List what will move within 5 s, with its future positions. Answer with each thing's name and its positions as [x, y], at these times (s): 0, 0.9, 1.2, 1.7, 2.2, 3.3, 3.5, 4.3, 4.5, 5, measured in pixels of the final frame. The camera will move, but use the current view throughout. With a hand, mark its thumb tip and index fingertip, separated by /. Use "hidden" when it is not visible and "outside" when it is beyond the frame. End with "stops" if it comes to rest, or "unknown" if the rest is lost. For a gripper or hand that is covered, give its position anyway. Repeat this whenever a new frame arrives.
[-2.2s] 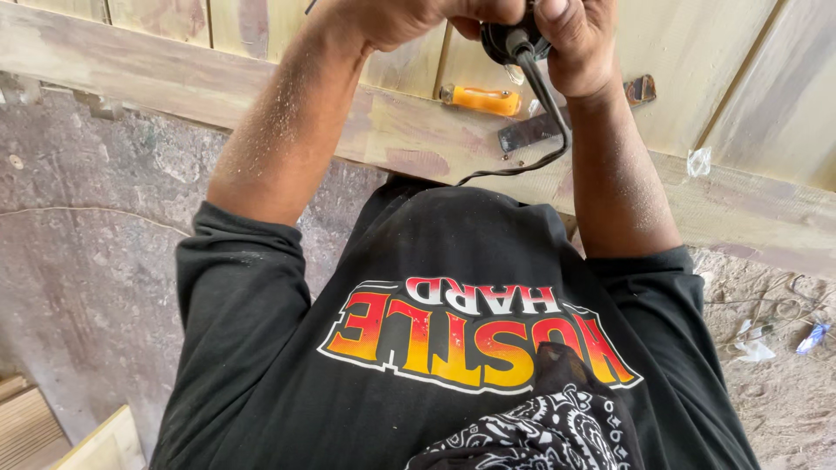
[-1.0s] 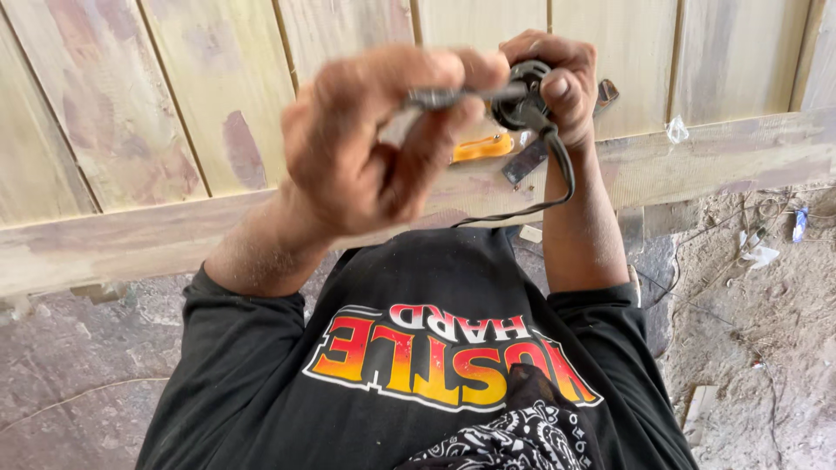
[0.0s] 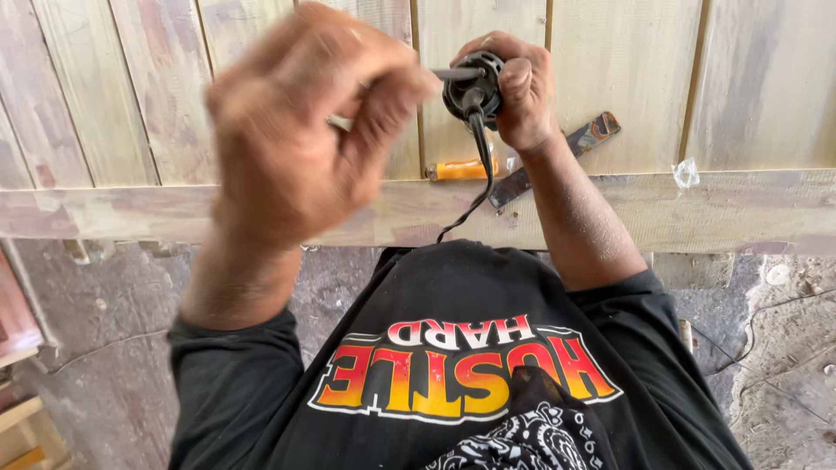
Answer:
green and black corded trim router: [478, 86] [431, 115] [435, 111] [429, 119] [427, 120] [432, 123] [433, 124] [429, 130] stops
thin dark screwdriver shaft: [431, 77] [347, 120] [347, 118] [349, 126] [341, 130] [363, 134] [351, 138] [364, 138] [347, 143] [363, 134]
left hand: [425, 60]/[415, 39] [316, 132]/[280, 133] [325, 119]/[302, 120] [303, 140]/[269, 143] [308, 134]/[279, 148] [330, 138]/[324, 141] [317, 142]/[292, 153] [325, 154]/[316, 154] [320, 150]/[297, 160] [328, 147]/[318, 144]
right hand: [521, 78]/[464, 64] [365, 161]/[401, 98] [364, 157]/[403, 94] [361, 161]/[397, 102] [359, 163]/[396, 101] [372, 169]/[403, 113] [372, 178]/[406, 114] [364, 184]/[401, 119] stops

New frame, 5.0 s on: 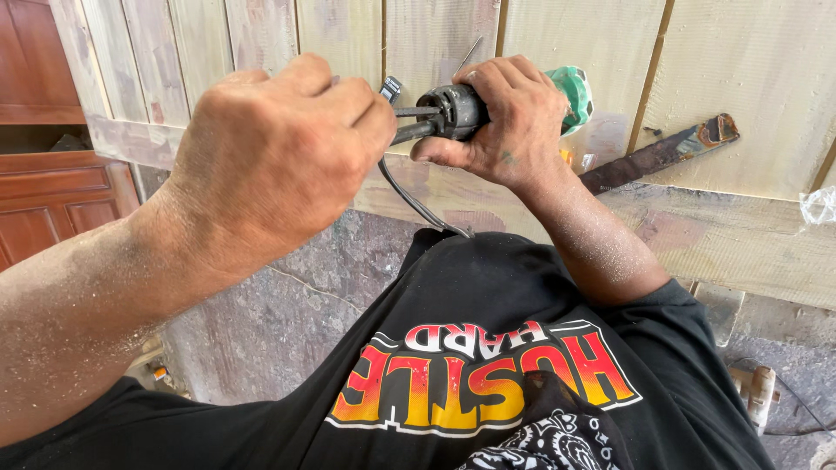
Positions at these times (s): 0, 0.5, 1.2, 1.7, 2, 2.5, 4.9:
green and black corded trim router: [494, 108] [492, 107] [495, 107] [493, 124] [500, 111] [482, 127] hidden
thin dark screwdriver shaft: [409, 111] [413, 112] [413, 110] [390, 129] [406, 110] [369, 129] hidden
left hand: [367, 121]/[358, 116] [356, 132]/[348, 134] [355, 125]/[346, 112] [358, 132]/[337, 145] [355, 112]/[339, 108] [330, 140]/[335, 135] [382, 183]/[399, 177]
right hand: [412, 160]/[467, 89] [407, 162]/[464, 90] [439, 133]/[463, 82] [441, 132]/[457, 92] [448, 116]/[468, 84] [420, 127]/[439, 89] [644, 199]/[644, 194]

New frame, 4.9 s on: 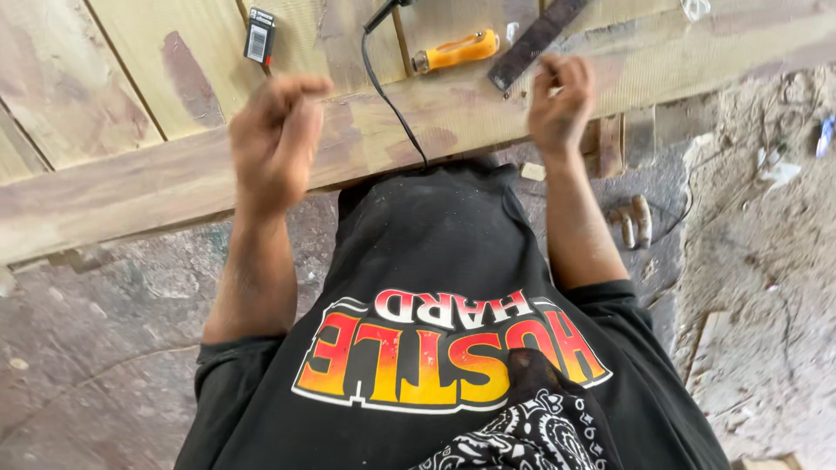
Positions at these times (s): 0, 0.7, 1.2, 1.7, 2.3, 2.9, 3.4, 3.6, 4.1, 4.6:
small black and red box with barcode: [259, 38] [259, 38] [259, 38] [259, 38] [259, 38] [259, 38] [259, 38] [259, 38] [293, 51] [327, 63]
flat rusty metal blade: [538, 37] [538, 37] [538, 37] [538, 37] [538, 37] [538, 37] [538, 37] [538, 37] [561, 15] [624, 50]
small clear plastic wrapper: [696, 8] [696, 8] [696, 8] [696, 8] [696, 8] [696, 8] [696, 8] outside hidden hidden
left hand: [315, 99]/[329, 88] [436, 111]/[439, 103] [490, 102]/[486, 99] [407, 87]/[403, 81] [484, 66]/[481, 60] [475, 13]/[491, 9] [497, 4]/[486, 11] [409, 65]/[400, 66] [268, 57]/[239, 54] [327, 90]/[323, 58]

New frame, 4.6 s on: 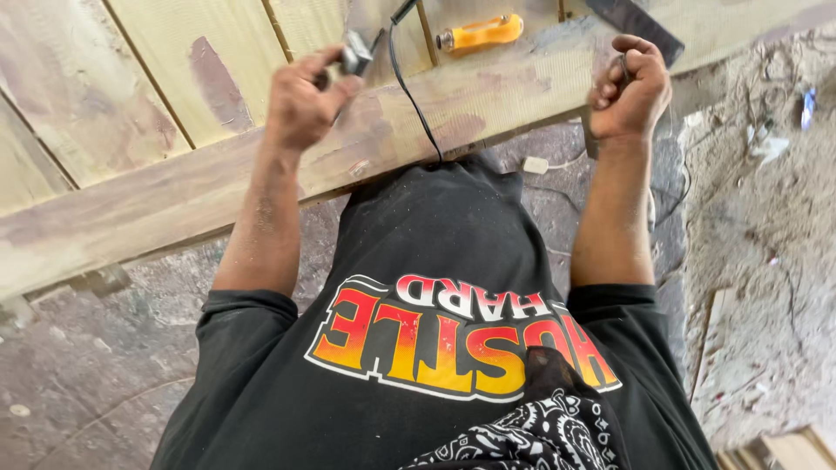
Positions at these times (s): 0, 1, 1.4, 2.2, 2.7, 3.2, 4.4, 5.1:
small black and red box with barcode: [354, 56] [553, 87] [596, 61] [504, 144] [521, 145] [531, 127] [453, 87] [454, 93]
flat rusty metal blade: [634, 23] [701, 34] stops
small clear plastic wrapper: hidden [655, 48] [675, 3] [638, 87] [616, 136] [609, 79] hidden hidden
left hand: [356, 82]/[349, 51] [534, 113]/[541, 71] [569, 92]/[572, 40] [493, 122]/[484, 142] [506, 131]/[504, 141] [527, 106]/[508, 126] [439, 57]/[434, 95] [443, 67]/[444, 93]
right hand: [631, 61]/[623, 45] [646, 24]/[613, 38] outside/[625, 3] [528, 125]/[516, 129] [539, 161]/[537, 147] [611, 67]/[595, 50] [535, 82]/[546, 70] unknown

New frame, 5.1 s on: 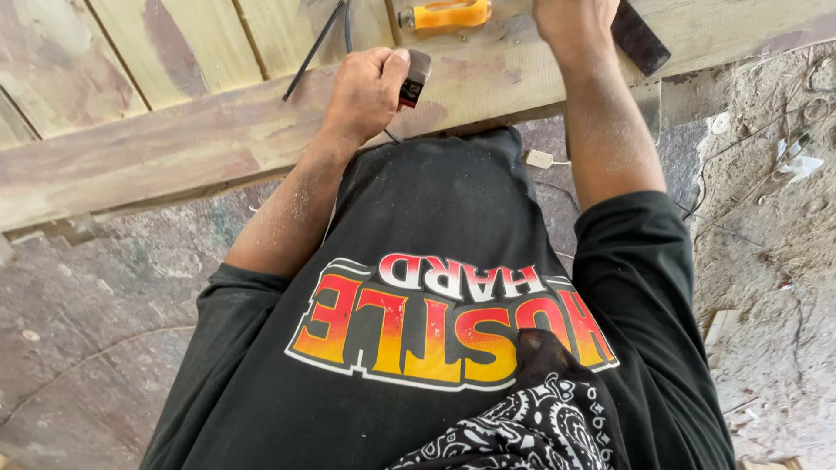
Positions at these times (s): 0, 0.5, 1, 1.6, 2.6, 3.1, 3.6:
small black and red box with barcode: [413, 80] [433, 70] [447, 77] [425, 141] [356, 231] [249, 306] [167, 311]
left hand: [405, 50]/[410, 78] [422, 42]/[431, 75] [439, 51]/[447, 75] [418, 121]/[420, 117] [330, 229]/[328, 220] [225, 312]/[232, 304] [142, 314]/[157, 310]

